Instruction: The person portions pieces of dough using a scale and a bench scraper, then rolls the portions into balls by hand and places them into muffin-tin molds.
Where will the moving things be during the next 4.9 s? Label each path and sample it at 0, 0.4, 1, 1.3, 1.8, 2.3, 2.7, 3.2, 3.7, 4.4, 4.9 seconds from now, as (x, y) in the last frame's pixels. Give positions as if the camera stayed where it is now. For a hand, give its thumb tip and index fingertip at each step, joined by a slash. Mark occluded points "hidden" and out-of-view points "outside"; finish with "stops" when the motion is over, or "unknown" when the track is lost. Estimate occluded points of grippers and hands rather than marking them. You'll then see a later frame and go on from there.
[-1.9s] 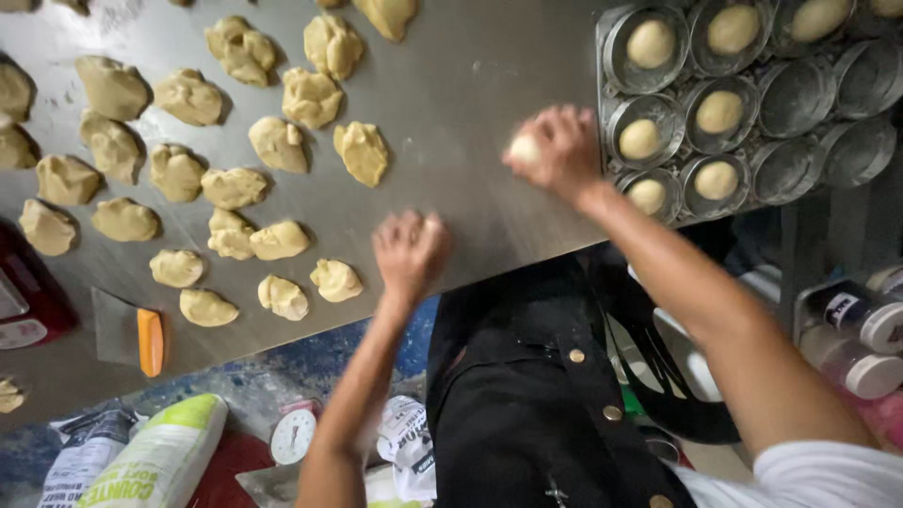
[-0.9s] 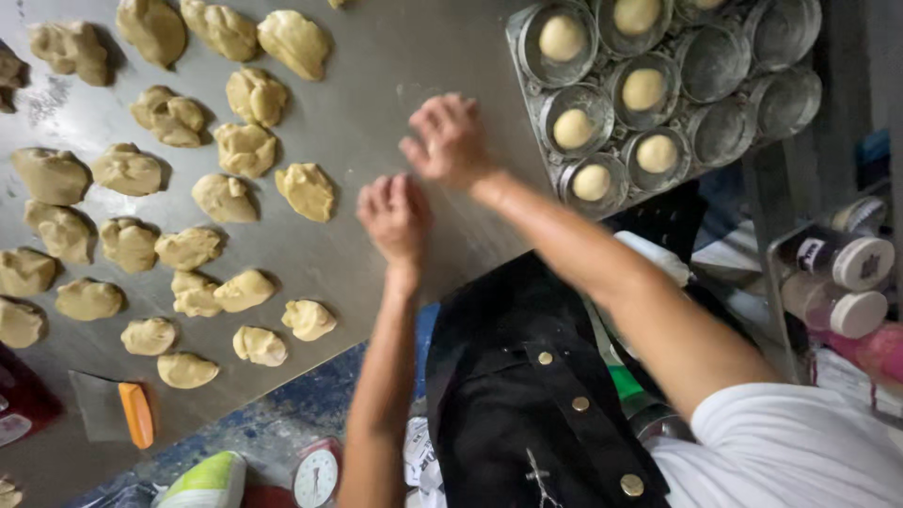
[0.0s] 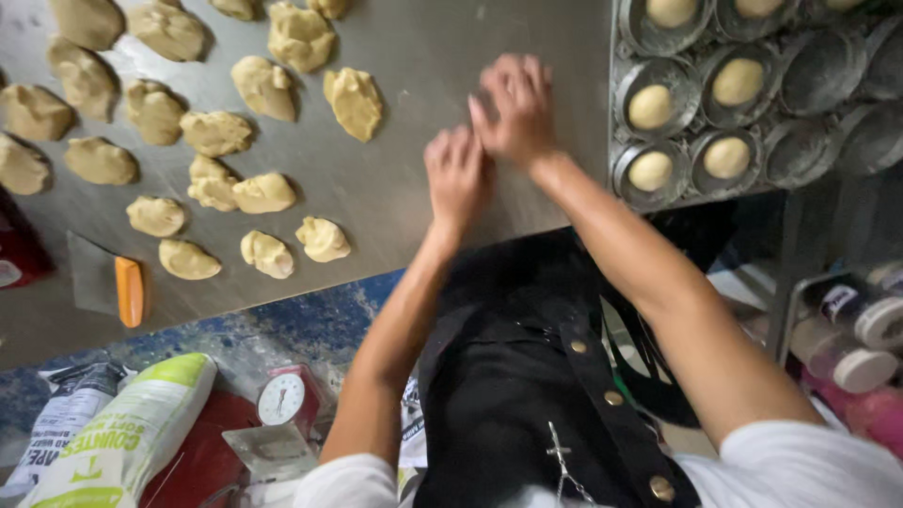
dough ball: hidden (428, 163) (463, 191) (592, 159) (831, 98) stops
dough ball: hidden (510, 97) (615, 124) outside outside outside (886, 99) stops
dough portion: (353, 103) (353, 103) (353, 103) (353, 103) (353, 103) (404, 227) (407, 247) (412, 209) hidden hidden hidden
dough portion: (301, 37) (301, 37) hidden hidden hidden (285, 132) (452, 220) (515, 178) (536, 153) (506, 195) (508, 181)
left hand: (473, 157)/(471, 139) (444, 183)/(409, 153) (502, 176)/(490, 166) (877, 137)/(882, 98) (714, 149)/(726, 100) (404, 252)/(394, 234) (419, 263)/(403, 244) (420, 209)/(394, 193) (446, 190)/(426, 168) (461, 247)/(462, 225) (425, 225)/(413, 205)
right hand: (485, 98)/(499, 81) (495, 116)/(507, 83) (613, 139)/(629, 112) outside outside (308, 127)/(293, 118) (467, 201)/(487, 175) (503, 167)/(524, 146) (519, 148)/(540, 121) (503, 202)/(496, 182) (497, 166)/(503, 143)

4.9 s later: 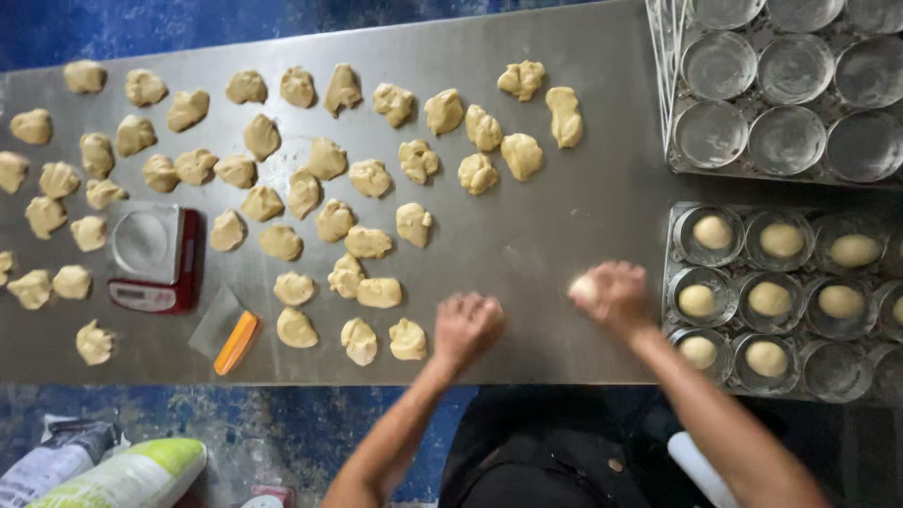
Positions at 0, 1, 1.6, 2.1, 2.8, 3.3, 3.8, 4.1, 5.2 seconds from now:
metal muffin tin: (800, 299) (800, 299) (800, 299) (800, 299) (800, 299) (800, 299) (800, 299) (800, 299) (707, 271)
dough portion: hidden hidden hidden hidden hidden (511, 286) (542, 301) (597, 307) (760, 322)
dough portion: (584, 289) hidden hidden (591, 279) (598, 274) (603, 270) (704, 320) outside (860, 346)
left hand: (498, 312)/(496, 291) (530, 286)/(529, 271) (534, 292)/(536, 277) (523, 297)/(529, 284) (547, 286)/(550, 272) (525, 304)/(492, 269) (560, 311)/(556, 295) (825, 384)/(846, 366) (625, 315)/(608, 301)
right hand: (574, 281)/(584, 265) (586, 260)/(598, 252) (563, 280)/(570, 265) (578, 278)/(587, 267) (570, 267)/(581, 254) (598, 297)/(630, 262) (690, 330)/(711, 307) outside (866, 356)/(882, 327)

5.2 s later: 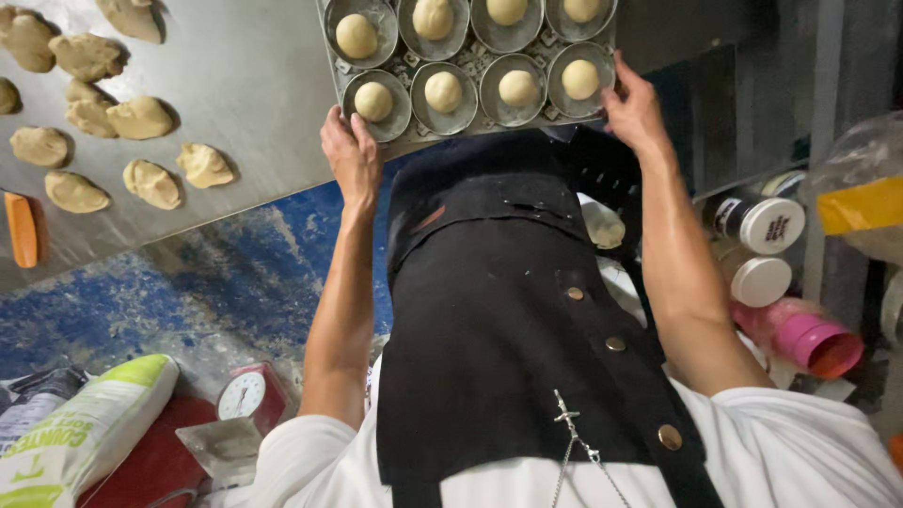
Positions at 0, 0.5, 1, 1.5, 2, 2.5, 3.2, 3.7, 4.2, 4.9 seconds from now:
left hand: (356, 115)/(336, 103) (455, 123)/(469, 84) (482, 113)/(469, 70) (495, 133)/(476, 84) (483, 88)/(467, 43) (479, 51)/(466, 4) (481, 28)/outside outside outside outside
right hand: (605, 92)/(619, 55) (521, 111)/(514, 83) (500, 121)/(523, 66) (500, 139)/(521, 83) (519, 66)/(524, 23) (504, 47)/(524, 13) (520, 27)/outside outside outside outside

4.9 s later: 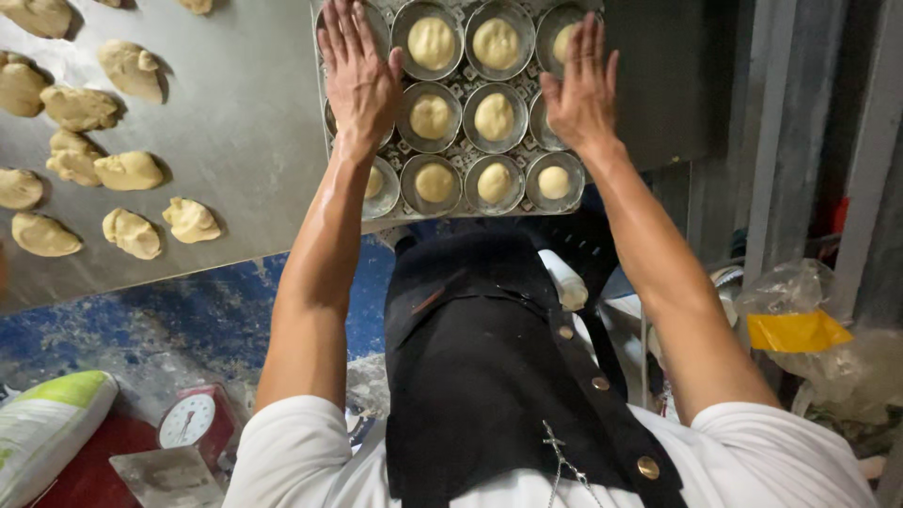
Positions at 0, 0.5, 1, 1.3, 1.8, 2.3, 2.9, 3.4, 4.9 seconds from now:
metal muffin tin: (463, 113) (463, 113) (463, 113) (463, 113) (463, 113) (463, 113) (463, 113) (463, 113) (496, 106)
left hand: (387, 50)/(347, 8) (384, 54)/(352, 11) (336, 148)/(308, 117) (404, 142)/(361, 100) (383, 174)/(366, 135) (422, 212)/(392, 168) (422, 216)/(410, 178) (423, 216)/(401, 175) (395, 179)/(365, 151)
right hand: (551, 73)/(580, 29) (557, 79)/(554, 39) (521, 153)/(559, 105) (522, 155)/(558, 107) (590, 164)/(594, 148) (536, 215)/(575, 179) (519, 213)/(527, 179) (490, 223)/(517, 179) (598, 160)/(619, 152)

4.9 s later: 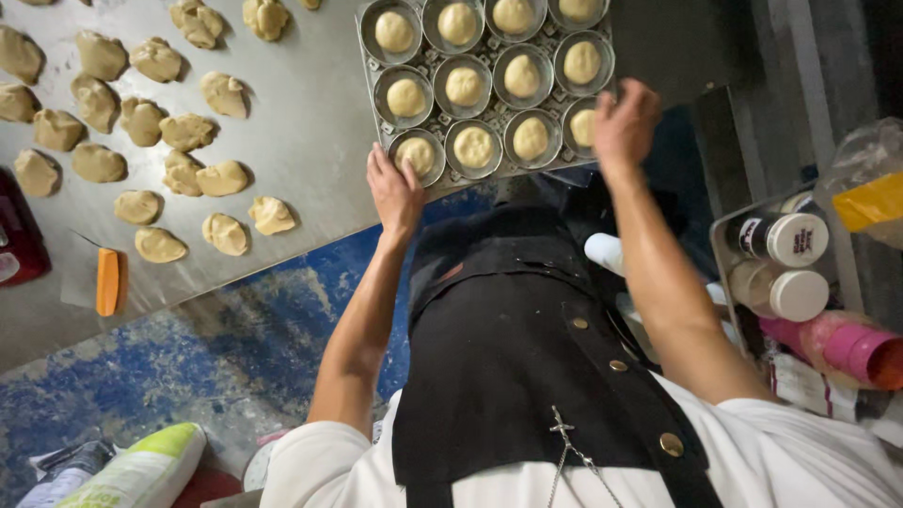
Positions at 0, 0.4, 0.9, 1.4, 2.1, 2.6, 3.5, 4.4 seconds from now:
metal muffin tin: (491, 82) (504, 91) (540, 138) (584, 20) outside (290, 207) (208, 232) (141, 329)
dough ball: (521, 76) (533, 91) (569, 139) (630, 25) outside (302, 179) (219, 208) (143, 305)
dough ball: (581, 62) (597, 89) (639, 144) (741, 18) outside (322, 111) (231, 149) (141, 251)
dough portion: (531, 137) (530, 155) (561, 204) (620, 121) (588, 38) (362, 219) (269, 249) (195, 326)
dough portion: (584, 127) (594, 154) (627, 213) (737, 101) (687, 3) (348, 197) (225, 239) (141, 304)
left hand: (409, 160)/(379, 142) (402, 132)/(381, 124) (398, 145)/(412, 166) (407, 80)/(415, 77) (317, 99)/(330, 100) (233, 379)/(264, 368) (134, 388)/(168, 379) (99, 465)/(133, 452)
right hand: (595, 101)/(614, 88) (617, 128)/(623, 143) (659, 196)/(647, 208) (779, 84)/(764, 113) outside (360, 145)/(380, 159) (245, 188)/(271, 190) (136, 276)/(132, 265)

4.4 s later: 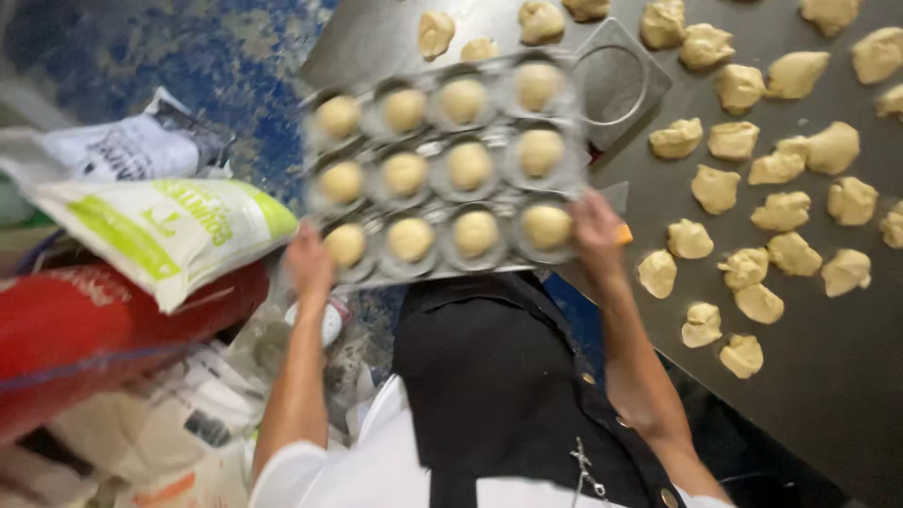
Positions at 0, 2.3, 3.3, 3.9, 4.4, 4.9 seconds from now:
metal muffin tin: (437, 169) (351, 99) (284, 103) (292, 106) (295, 106) (252, 95)
dough ball: (468, 165) (368, 92) (299, 94) (307, 98) (307, 96) (269, 83)
dough ball: (539, 152) (418, 63) (344, 57) (352, 66) (351, 62) (304, 38)
dough portion: (474, 231) (386, 147) (333, 146) (335, 150) (336, 147) (307, 130)
dough portion: (546, 226) (439, 126) (382, 117) (384, 125) (384, 120) (348, 92)
ragged dough scrap: (436, 34) (436, 34) (434, 87) (529, 83) (510, 69) (510, 69)
dough portion: hidden (463, 48) (463, 48) (463, 48) (461, 49) (596, 190)
left hand: (308, 222)/(320, 236) (264, 162)/(264, 171) (208, 185)/(216, 195) (210, 177)/(223, 189) (211, 179)/(224, 191) (195, 184)/(214, 208)
right hand: (572, 207)/(574, 193) (752, 320)/(792, 322) (449, 82)/(456, 95) (505, 127)/(537, 113) (451, 61)/(456, 32) (626, 219)/(632, 213)

